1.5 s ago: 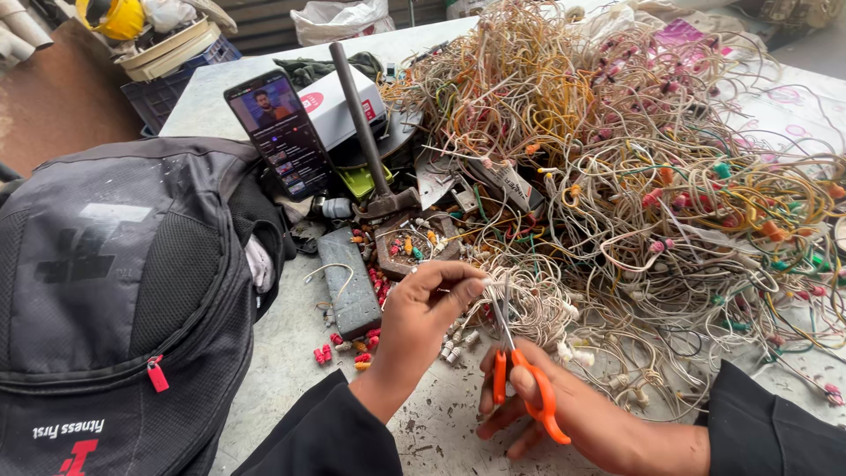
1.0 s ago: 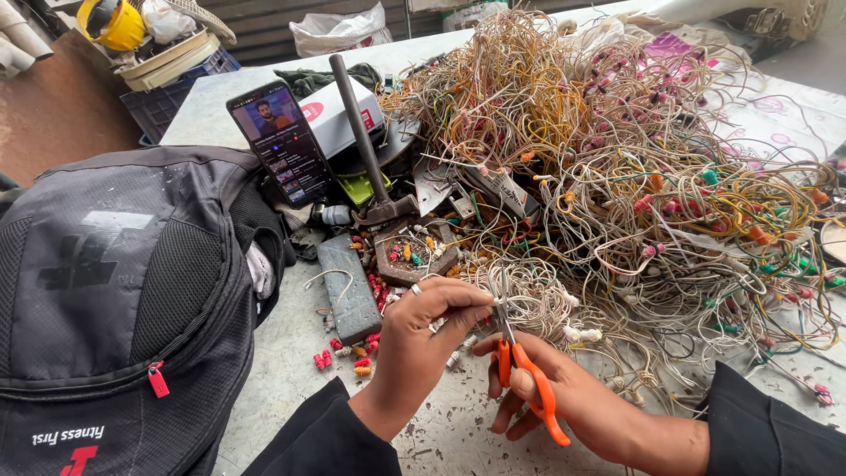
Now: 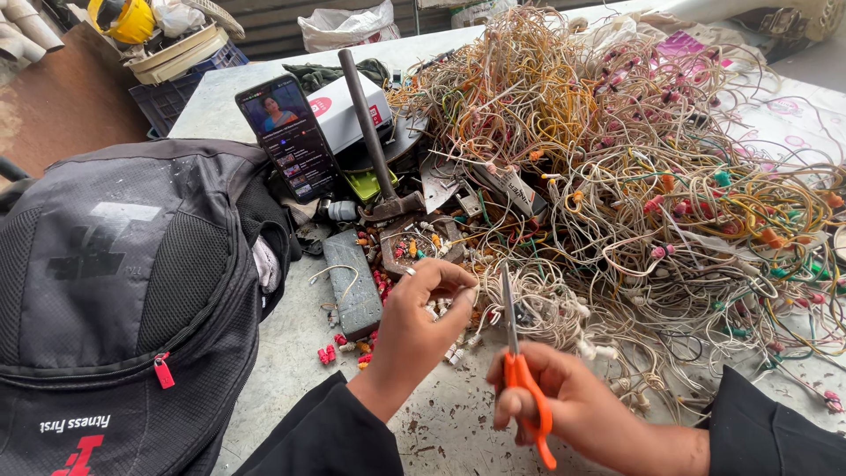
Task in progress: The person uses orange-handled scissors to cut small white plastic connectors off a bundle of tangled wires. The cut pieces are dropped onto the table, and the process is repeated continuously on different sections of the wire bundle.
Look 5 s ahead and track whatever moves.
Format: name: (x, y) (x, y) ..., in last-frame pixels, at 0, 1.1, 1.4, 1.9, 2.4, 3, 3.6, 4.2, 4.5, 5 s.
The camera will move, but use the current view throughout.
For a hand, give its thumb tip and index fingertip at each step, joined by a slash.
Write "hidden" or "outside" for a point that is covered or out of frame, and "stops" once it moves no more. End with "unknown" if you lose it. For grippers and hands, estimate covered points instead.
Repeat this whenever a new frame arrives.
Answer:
orange-handled scissors: (517, 362) (520, 366) (523, 355) (513, 376) (526, 354) (525, 351) (510, 393) (515, 403) (515, 410) (520, 418)
small bundle of white wires: (539, 307) (553, 309) (566, 317) (543, 306) (559, 305) (554, 302) (552, 318) (557, 325) (566, 339) (557, 334)
left hand: (474, 292)/(472, 282) (513, 296)/(525, 290) (516, 305)/(531, 295) (481, 278)/(485, 260) (501, 310)/(499, 293) (500, 306)/(503, 292) (486, 305)/(488, 287) (563, 348)/(577, 313) (553, 374)/(582, 348) (548, 357)/(558, 341)
right hand: (507, 399)/(492, 380) (523, 413)/(482, 364) (514, 385)/(492, 355) (518, 399)/(492, 400) (518, 377)/(503, 360) (515, 372)/(504, 373) (500, 448)/(499, 409) (511, 462)/(497, 414) (511, 456)/(498, 418) (512, 459)/(498, 425)

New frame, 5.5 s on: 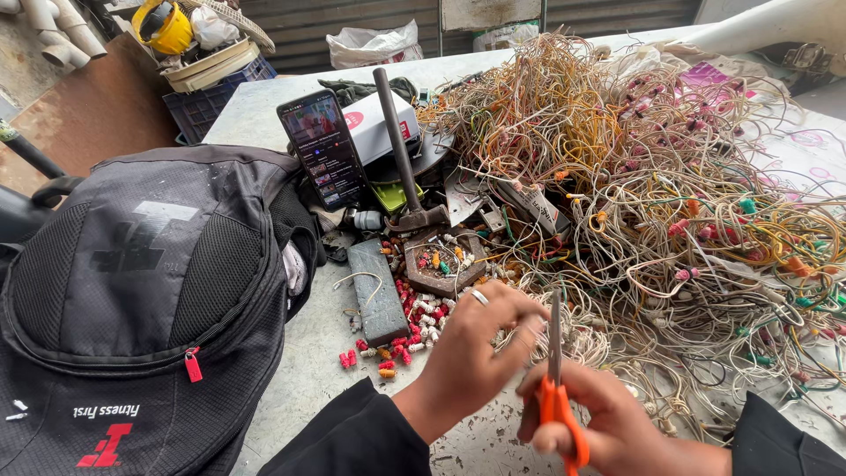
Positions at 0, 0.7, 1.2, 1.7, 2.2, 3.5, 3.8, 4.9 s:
orange-handled scissors: (555, 387) (533, 396) (542, 369) (545, 368) (545, 370) hidden (553, 367) (539, 386)
small bundle of white wires: (566, 338) (556, 337) (560, 326) (560, 323) (562, 327) (556, 330) (561, 309) (552, 320)
left hand: (538, 328)/(539, 316) (494, 291)/(506, 283) (514, 315)/(523, 305) (518, 319)/(530, 313) (520, 319)/(526, 313) (581, 377)/(587, 364) (516, 310)/(521, 288) (516, 343)/(517, 324)
right hand: (545, 444)/(526, 395) (540, 418)/(511, 419) (557, 390)/(521, 389) (555, 386)/(521, 382) (541, 381)/(527, 399) outside (534, 399)/(512, 343) (551, 404)/(507, 394)

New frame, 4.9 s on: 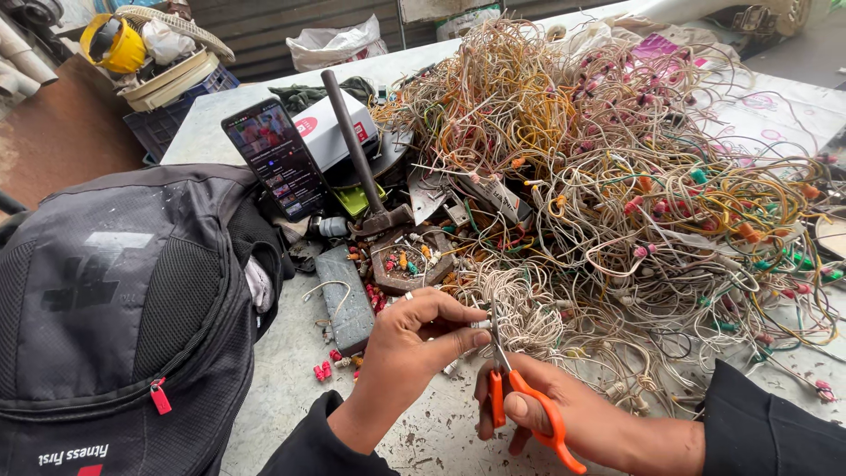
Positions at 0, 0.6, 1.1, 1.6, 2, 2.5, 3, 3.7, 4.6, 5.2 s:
orange-handled scissors: (509, 378) (510, 378) (496, 409) (490, 440) (485, 466) (495, 461) (490, 474) (488, 474) (494, 464) (497, 455)
small bundle of white wires: (518, 311) (518, 312) (512, 324) (525, 322) (512, 303) (508, 309) (510, 314) (510, 308) (517, 333) (523, 335)
left hand: (482, 338)/(482, 319) (485, 339)/(485, 320) (451, 319)/(454, 305) (536, 362)/(533, 309) (490, 312)/(471, 284) (510, 354)/(494, 340) (481, 339)/(498, 335) (485, 352)/(505, 334) (510, 360)/(522, 338) (509, 360)/(517, 340)
right hand: (518, 397)/(482, 389) (502, 408)/(493, 404) (488, 466)/(472, 427) outside/(472, 470) outside/(471, 449) outside/(474, 452) outside/(473, 457) outside/(471, 454) outside/(478, 448) (510, 475)/(473, 442)

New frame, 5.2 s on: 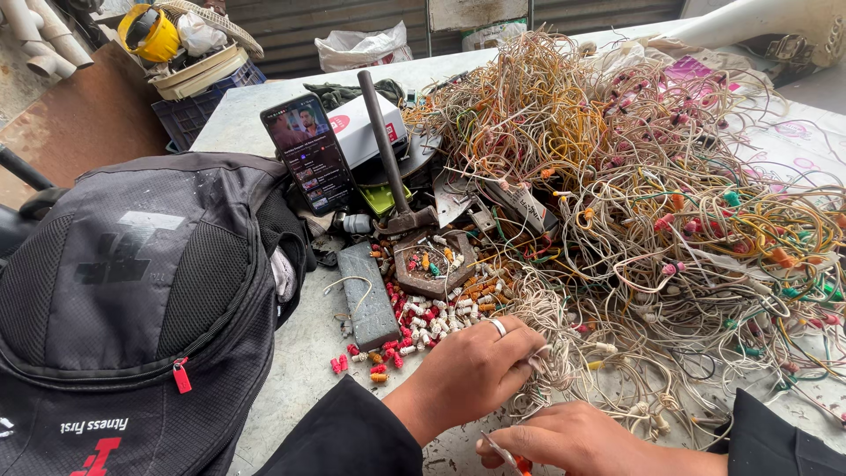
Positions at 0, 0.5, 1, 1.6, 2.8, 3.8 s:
orange-handled scissors: (512, 459) (530, 415) (532, 403) (534, 399) (537, 368) (538, 376)
small bundle of white wires: (545, 341) (538, 336) (535, 338) (536, 338) (503, 332) (508, 326)
left hand: (530, 365)/(539, 346) (507, 364)/(519, 356) (514, 391)/(516, 367) (511, 382)/(522, 363) (499, 324)/(503, 316) (494, 319)/(494, 310)
right hand: outside/(487, 445) (512, 467)/(498, 395) (509, 455)/(499, 386) (510, 452)/(502, 381) (507, 407)/(517, 346) (516, 428)/(522, 333)

